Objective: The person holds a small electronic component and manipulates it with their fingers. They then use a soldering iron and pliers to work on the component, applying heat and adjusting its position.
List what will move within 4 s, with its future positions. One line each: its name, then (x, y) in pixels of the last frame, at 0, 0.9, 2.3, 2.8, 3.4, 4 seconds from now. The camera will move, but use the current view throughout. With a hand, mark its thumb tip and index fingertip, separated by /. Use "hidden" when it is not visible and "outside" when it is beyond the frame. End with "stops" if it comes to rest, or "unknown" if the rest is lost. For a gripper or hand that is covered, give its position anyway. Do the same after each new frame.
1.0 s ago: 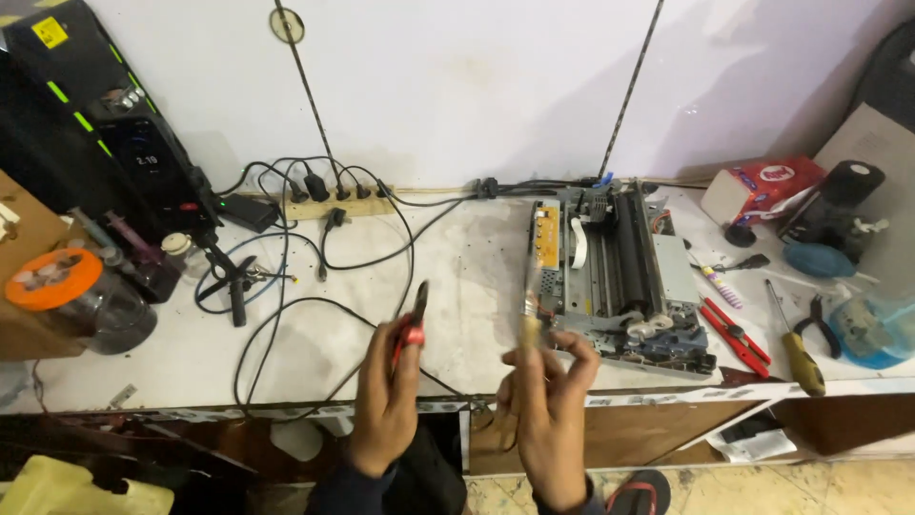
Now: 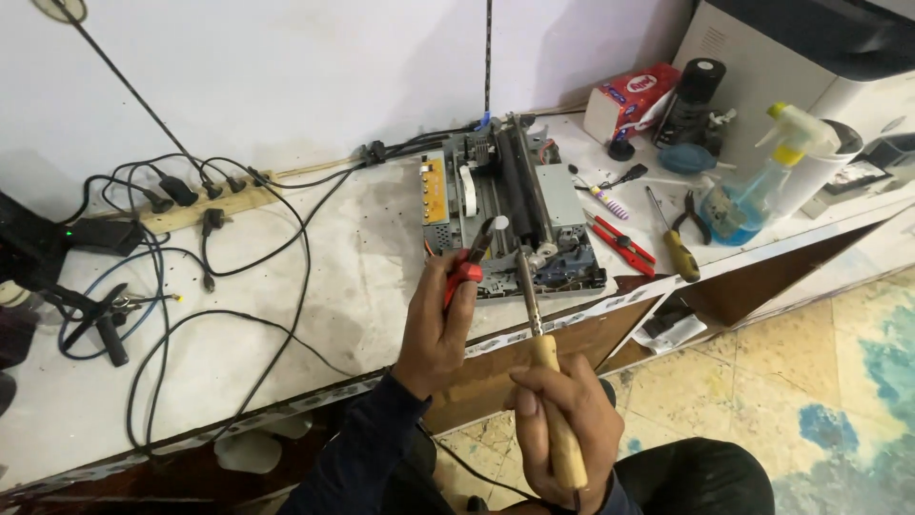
small round silver component: (500, 223) (509, 232) stops
right hand: (526, 390)/(516, 374) (539, 384)/(526, 369) (543, 381)/(529, 367) (540, 383)/(525, 368) (552, 375)/(538, 362) (544, 371)/(526, 359)

